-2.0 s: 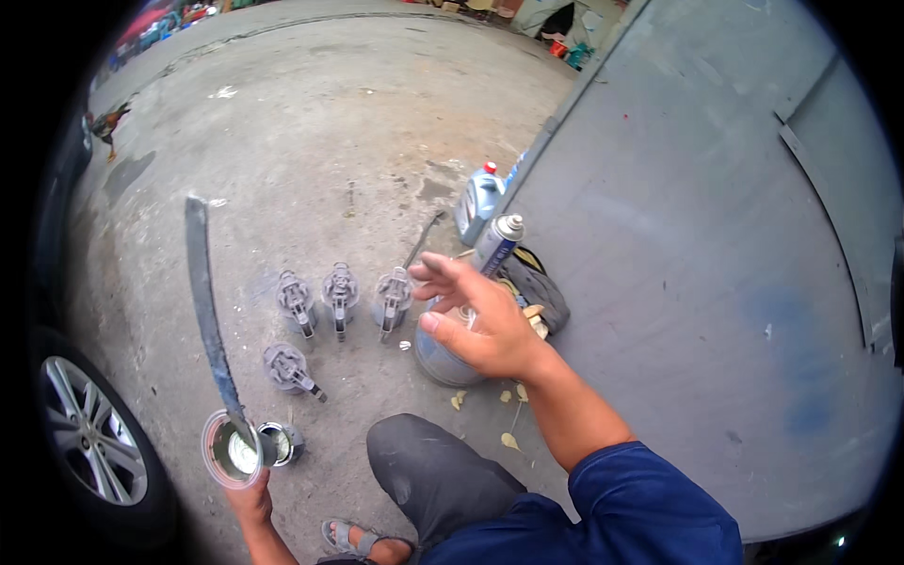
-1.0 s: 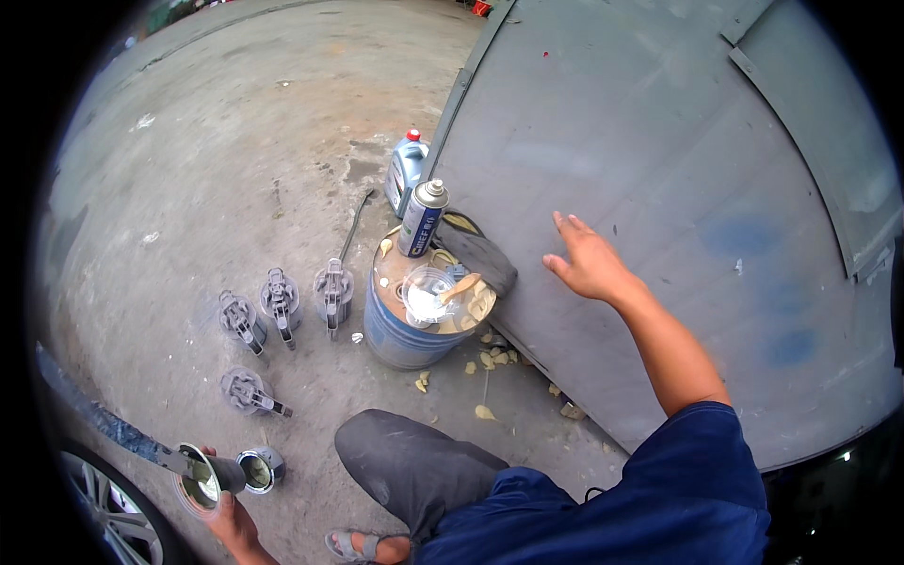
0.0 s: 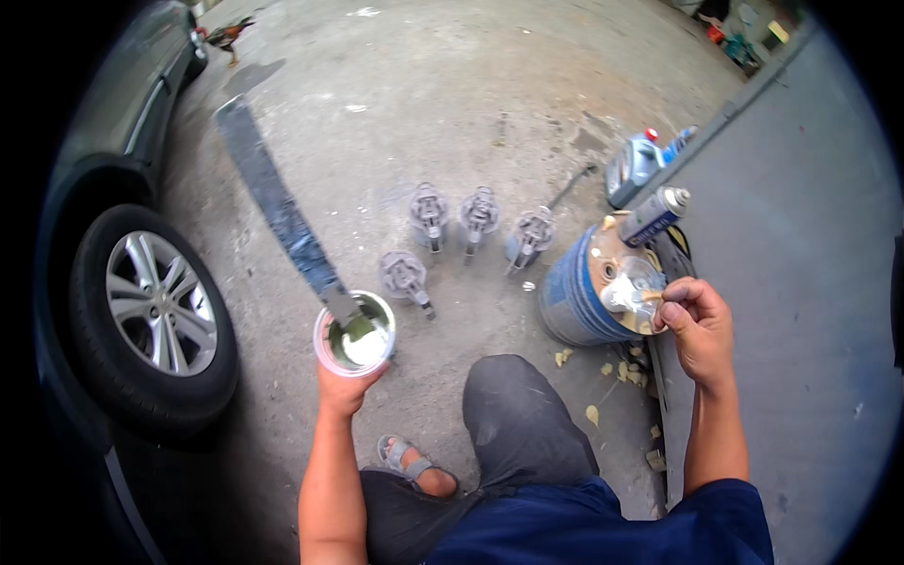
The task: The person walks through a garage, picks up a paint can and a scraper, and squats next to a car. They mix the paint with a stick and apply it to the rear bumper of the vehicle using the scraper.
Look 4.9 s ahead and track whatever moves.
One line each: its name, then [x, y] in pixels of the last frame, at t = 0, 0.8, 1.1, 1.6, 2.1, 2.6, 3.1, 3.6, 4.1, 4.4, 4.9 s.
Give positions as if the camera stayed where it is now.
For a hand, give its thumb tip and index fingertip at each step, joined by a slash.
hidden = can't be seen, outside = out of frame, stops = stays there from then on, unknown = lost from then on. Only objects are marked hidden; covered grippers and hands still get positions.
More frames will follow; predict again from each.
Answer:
clear plastic mixing cup: [355, 333] [381, 332] [366, 327] [360, 325] [373, 338] [381, 348] [390, 354] [383, 345] [333, 336] [319, 335] [326, 336]
paint-crusted flat mixing stick: [287, 223] [286, 223] [320, 210] [343, 275] [412, 257] [414, 335] [440, 263] [423, 343] [411, 251] [410, 239] [415, 249]
left hand: [384, 367]/[339, 310] [406, 351]/[351, 312] [394, 345]/[339, 310] [389, 344]/[337, 308] [395, 369]/[354, 312] [400, 384]/[371, 320] [402, 392]/[382, 322] [406, 375]/[362, 320] [366, 349]/[308, 319] [351, 348]/[294, 321] [360, 352]/[300, 318]
right hand: [666, 302]/[662, 296] [273, 226]/[316, 184] [322, 205]/[338, 193] [352, 290]/[354, 263] [423, 269]/[418, 250] [410, 341]/[397, 324] [462, 275]/[455, 263] [425, 347]/[416, 332] [464, 197]/[468, 196] [510, 158]/[511, 166] [491, 181]/[493, 188]

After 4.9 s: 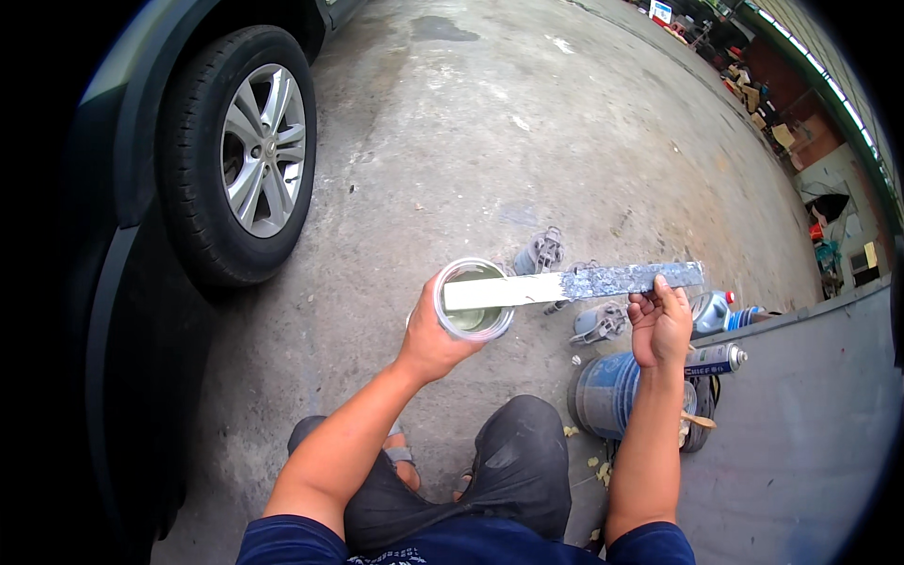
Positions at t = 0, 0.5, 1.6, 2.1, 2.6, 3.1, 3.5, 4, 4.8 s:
clear plastic mixing cup: [473, 299] [474, 301] [486, 301] [491, 300] [487, 301] [478, 298] [493, 309] [477, 302] [488, 314]
paint-crusted flat mixing stick: [576, 284] [597, 294] [596, 289] [603, 295] [582, 316] [608, 319] [538, 310] [568, 323] [573, 318]
left hand: [493, 331]/[461, 269] [490, 335]/[465, 274] [500, 337]/[483, 275] [508, 337]/[490, 278] [505, 337]/[485, 276] [492, 337]/[473, 270] [508, 347]/[494, 283] [493, 343]/[476, 275] [494, 360]/[488, 285]
right hand: [662, 277]/[659, 282] [667, 293]/[665, 301] [677, 294]/[674, 304] [685, 310]/[682, 300] [660, 330]/[663, 310] [666, 342]/[666, 326] [603, 334]/[602, 319] [622, 345]/[622, 334] [627, 315]/[611, 324]

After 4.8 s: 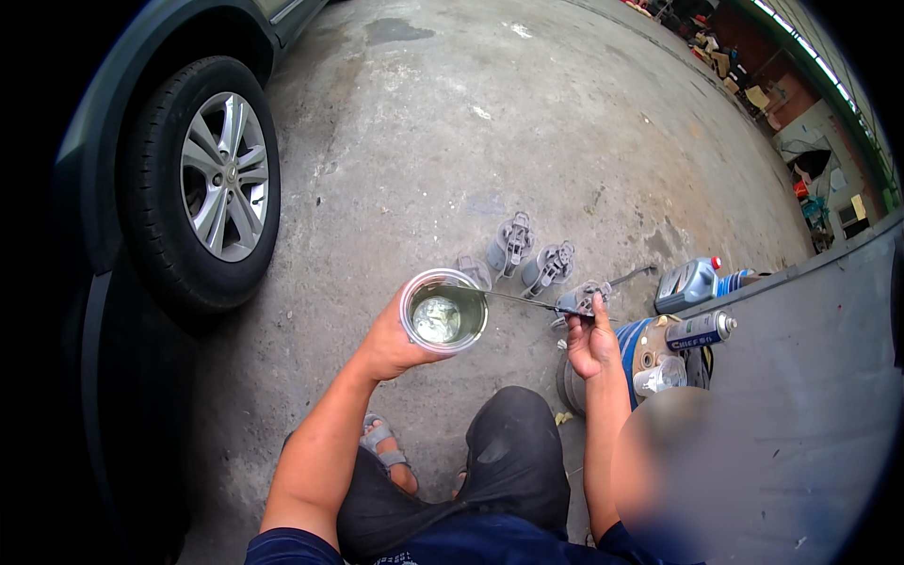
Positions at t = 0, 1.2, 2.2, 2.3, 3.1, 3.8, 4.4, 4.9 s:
clear plastic mixing cup: [444, 311] [449, 308] [437, 303] [436, 303] [438, 304] [427, 295] [437, 298] [428, 302]
paint-crusted flat mixing stick: [542, 304] [545, 306] [525, 314] [522, 315] [521, 311] [540, 307] [524, 299] [544, 314]
left hand: [454, 356]/[441, 281] [461, 349]/[447, 281] [453, 342]/[434, 276] [452, 342]/[433, 275] [457, 341]/[438, 275] [444, 335]/[425, 270] [455, 337]/[438, 274] [443, 344]/[423, 273]
right hand: [599, 294]/[584, 305] [623, 290]/[615, 288] [609, 333]/[607, 315] [605, 334]/[604, 315] [604, 327]/[602, 310] [610, 332]/[602, 312] [611, 323]/[609, 302] [612, 333]/[612, 314]

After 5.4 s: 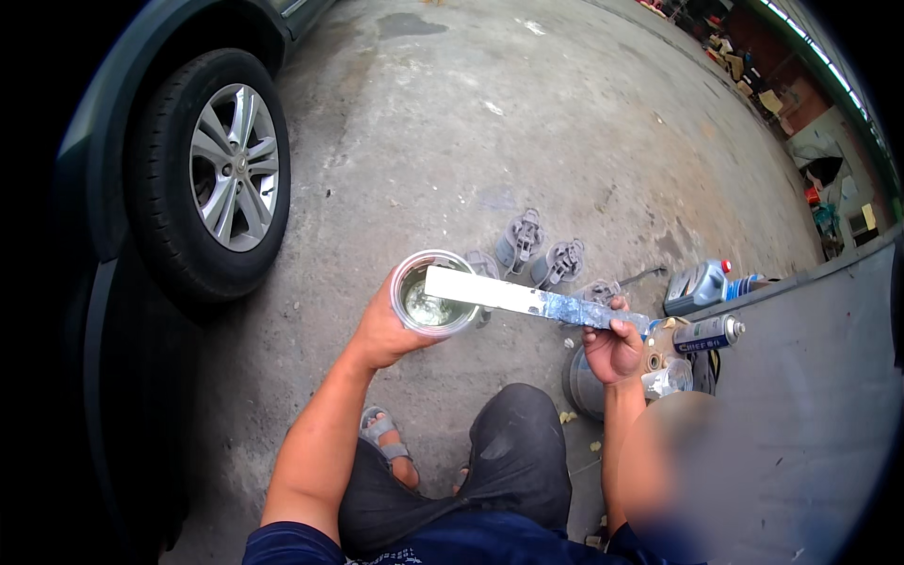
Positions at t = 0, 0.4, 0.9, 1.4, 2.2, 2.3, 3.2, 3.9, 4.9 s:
clear plastic mixing cup: [435, 294] [440, 292] [462, 309] [462, 314] [466, 325] [463, 323] [464, 312] [363, 292] hidden
paint-crusted flat mixing stick: [541, 304] [592, 293] [553, 308] [593, 301] [563, 277] [567, 324] [528, 286] [382, 177] hidden
left hand: [449, 334]/[431, 265] [456, 332]/[435, 263] [469, 345]/[454, 281] [466, 353]/[457, 288] [467, 364]/[469, 296] [463, 362]/[465, 295] [467, 351]/[457, 280] [382, 320]/[341, 264] unknown
right hand: [618, 324]/[616, 302] [691, 318]/[688, 289] [524, 327]/[511, 307] [570, 320]/[568, 300] [536, 299]/[529, 285] [536, 326]/[527, 314] [524, 300]/[522, 286] [401, 162]/[415, 163] unknown

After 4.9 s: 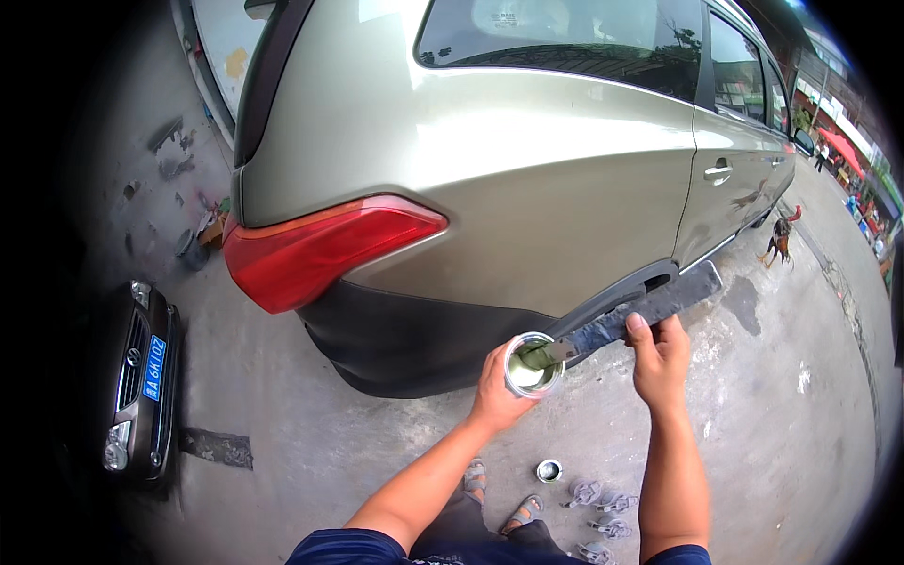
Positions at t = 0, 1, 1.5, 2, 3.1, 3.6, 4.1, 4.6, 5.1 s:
clear plastic mixing cup: [533, 364] [454, 260] [459, 241] [464, 234] [481, 330] [461, 419] [502, 463] [566, 501] [572, 523]
paint-crusted flat mixing stick: [621, 321] [556, 212] [544, 200] [547, 187] [551, 248] [454, 408] [573, 474] [612, 510] [608, 467]
left hand: [543, 384]/[521, 342] [479, 282]/[435, 243] [487, 257]/[439, 229] [491, 248]/[442, 222] [503, 353]/[469, 307] [471, 445]/[469, 401] [500, 490]/[515, 446] [560, 527]/[580, 489] [567, 537]/[583, 514]
right hand: [634, 317]/[637, 318] [612, 184]/[608, 188] [604, 178]/[603, 184] [608, 166]/[606, 174] [547, 254]/[548, 244] [444, 427]/[442, 410] [559, 481]/[568, 468] [600, 528]/[606, 516] [610, 489]/[623, 472]

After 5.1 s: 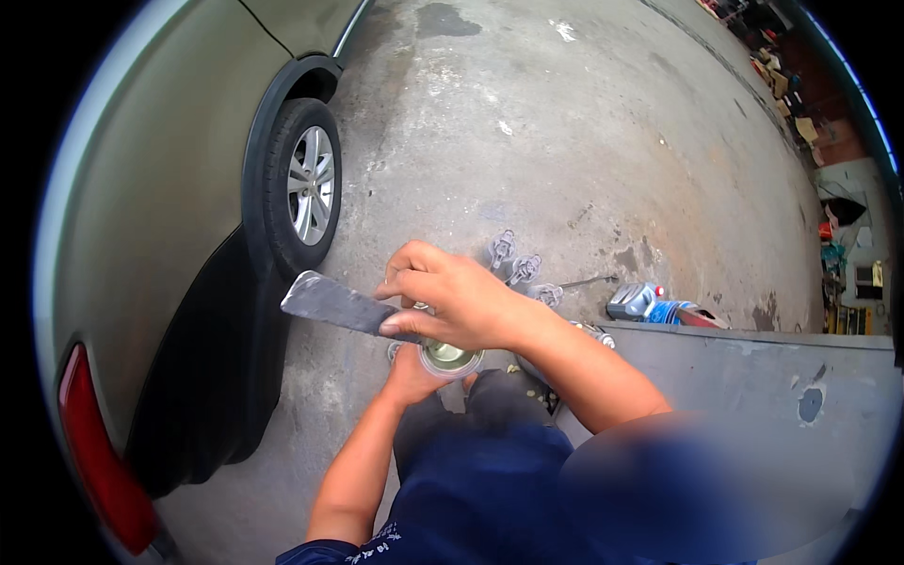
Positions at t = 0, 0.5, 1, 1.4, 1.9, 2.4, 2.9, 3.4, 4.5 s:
clear plastic mixing cup: [451, 353] [396, 320] [426, 284] [424, 277] [419, 274] [404, 309] [387, 313] [379, 302] [461, 298]
paint-crusted flat mixing stick: [364, 314] [311, 327] [394, 280] [385, 271] [336, 281] [322, 289] [308, 281] [287, 266] [433, 188]
paint can with grey pouring lid: [524, 270] [524, 270] [524, 270] [526, 271] [535, 322] [556, 357] [563, 384] [581, 349] [525, 319]
left hand: [463, 370]/[451, 333] [413, 331]/[389, 298] [441, 295]/[415, 267] [442, 288]/[412, 262] [439, 289]/[415, 255] [427, 328]/[406, 293] [409, 335]/[380, 295] [402, 324]/[369, 284] [471, 331]/[435, 273]
right hand: [397, 326]/[386, 297] [510, 305]/[511, 315] [518, 288]/[519, 296] [538, 271]/[526, 275] [544, 305]/[539, 324] [568, 351]/[568, 368] [560, 360]/[572, 374] [582, 331]/[598, 337] [613, 336]/[654, 294]

